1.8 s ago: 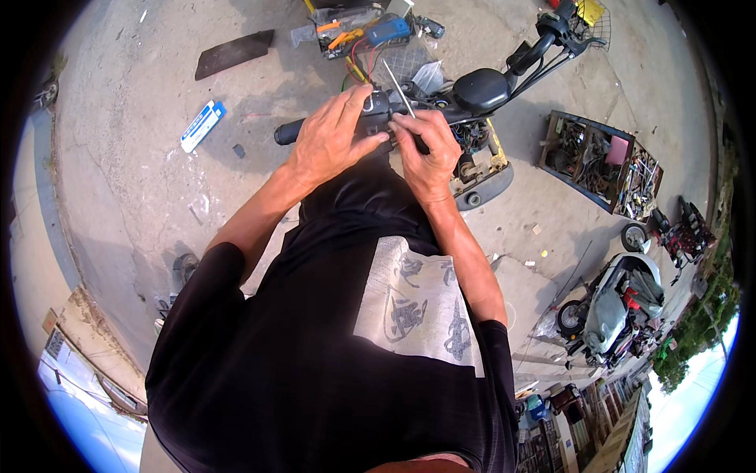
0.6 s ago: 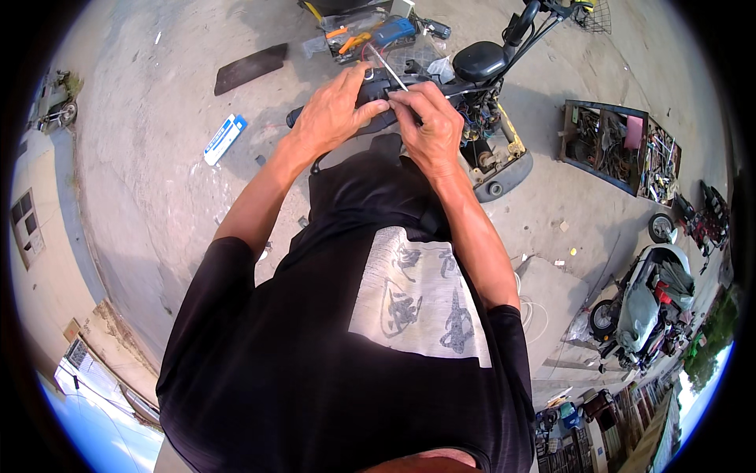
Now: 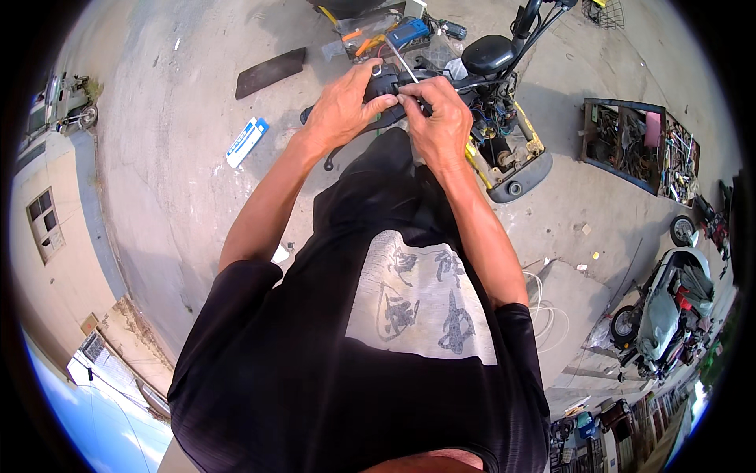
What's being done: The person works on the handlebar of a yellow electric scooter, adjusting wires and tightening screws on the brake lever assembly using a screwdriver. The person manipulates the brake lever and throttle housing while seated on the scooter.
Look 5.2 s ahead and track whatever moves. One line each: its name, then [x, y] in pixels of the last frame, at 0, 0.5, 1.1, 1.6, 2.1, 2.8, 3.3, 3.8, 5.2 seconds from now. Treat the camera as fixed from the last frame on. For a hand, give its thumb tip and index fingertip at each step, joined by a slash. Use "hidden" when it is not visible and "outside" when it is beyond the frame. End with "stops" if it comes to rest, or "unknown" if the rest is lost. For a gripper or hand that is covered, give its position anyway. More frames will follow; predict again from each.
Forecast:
black-handled screwdriver: [415, 80] [425, 87] [428, 90] [430, 80] [433, 131] [419, 133] [418, 131] [414, 136] [425, 154]
black handlebar switch housing: [382, 84] [388, 86] [391, 88] [388, 85] [386, 82] [384, 82] [382, 83] [384, 80] [398, 92]
left hand: [395, 101]/[376, 62] [396, 108]/[382, 63] [402, 110]/[384, 64] [397, 106]/[381, 61] [396, 100]/[385, 57] [394, 97]/[388, 58] [394, 97]/[387, 58] [393, 96]/[390, 58] [401, 115]/[411, 72]
right hand: [406, 97]/[408, 90] [411, 102]/[413, 96] [410, 103]/[415, 98] [404, 95]/[414, 91] [427, 156]/[440, 133] [418, 161]/[424, 139] [421, 160]/[425, 137] [409, 150]/[424, 140] [428, 168]/[435, 157]

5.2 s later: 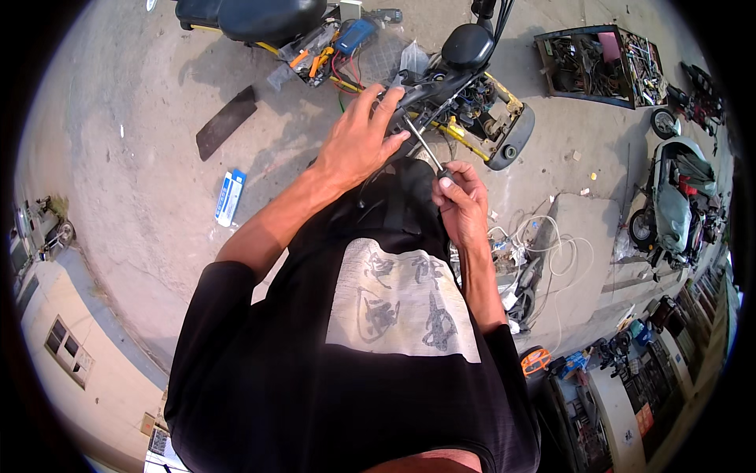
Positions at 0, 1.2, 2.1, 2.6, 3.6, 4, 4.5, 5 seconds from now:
black-handled screwdriver: [436, 163] [419, 159] [418, 165] [417, 160] [408, 162] [410, 167] [402, 162] [408, 159]
black handlebar switch housing: [391, 112] [373, 117] [365, 117] [371, 117] [366, 112] [344, 123] [348, 120] [350, 119]
left hand: [401, 134]/[399, 89] [384, 129]/[380, 86] [370, 132]/[370, 86] [377, 131]/[375, 85] [377, 115]/[376, 90] [366, 78]/[367, 103] [364, 82]/[370, 104] [361, 83]/[371, 103]
right hand: [445, 177]/[445, 162] [446, 162]/[422, 162] [438, 170]/[424, 170] [431, 172]/[427, 166] [432, 164]/[410, 168] [419, 179]/[417, 166] [419, 171]/[404, 172] [419, 167]/[406, 161]

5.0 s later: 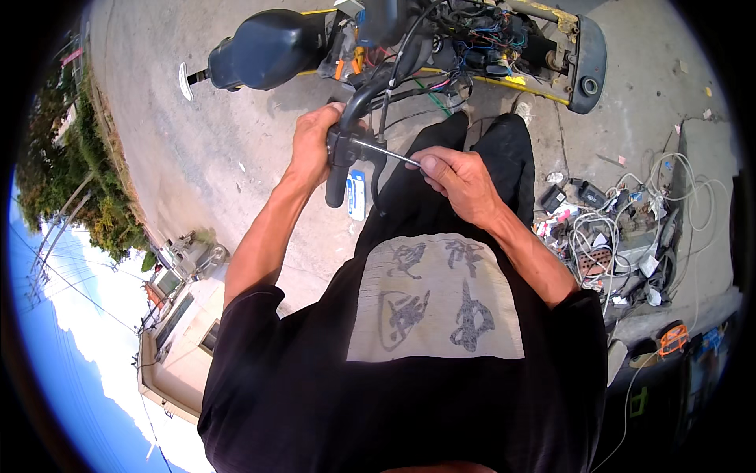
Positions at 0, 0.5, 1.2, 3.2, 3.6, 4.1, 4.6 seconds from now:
black-handled screwdriver: [409, 161] [434, 167] [401, 164] [413, 153] [421, 152] [423, 149] [413, 144]
black handlebar switch housing: [343, 144] [338, 148] [317, 161] [340, 157] [350, 154] [355, 145] [354, 143]
left hand: [335, 108]/[357, 118] [326, 112]/[352, 112] [303, 126]/[315, 130] [329, 122]/[351, 113] [339, 112]/[359, 113] [384, 165]/[346, 111] [369, 168]/[345, 108]
right hand: [419, 168]/[412, 161] [442, 178]/[439, 166] [411, 170]/[403, 169] [427, 143]/[401, 149] [424, 157]/[413, 145] [425, 155]/[417, 135] [427, 162]/[413, 138]

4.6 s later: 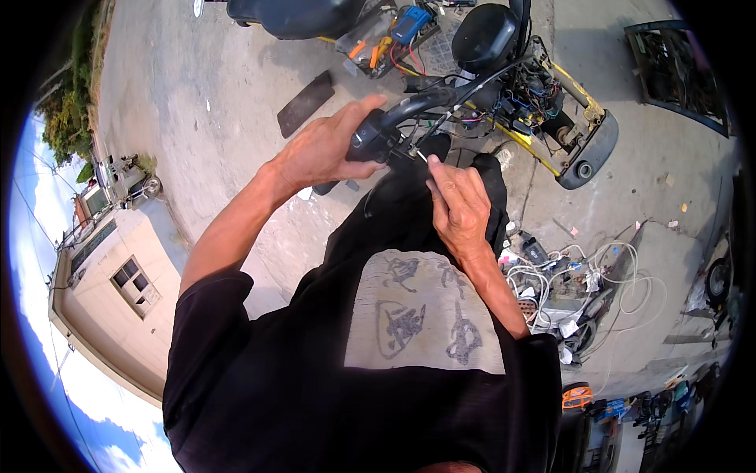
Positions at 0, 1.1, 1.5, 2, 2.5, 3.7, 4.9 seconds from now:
black-handled screwdriver: [428, 163] [440, 193] [421, 173] [412, 167] [422, 169] [428, 150] [442, 158]
left hand: [373, 167]/[379, 98] [361, 159]/[369, 92] [361, 158]/[368, 91] [362, 157]/[369, 92] [366, 157]/[370, 93] [375, 150]/[385, 83] [382, 150]/[349, 117]
right hand: [432, 185]/[433, 159] [440, 213]/[450, 193] [430, 200]/[433, 181] [426, 194]/[422, 174] [431, 181]/[410, 171] [445, 182]/[433, 156] [440, 179]/[438, 149]

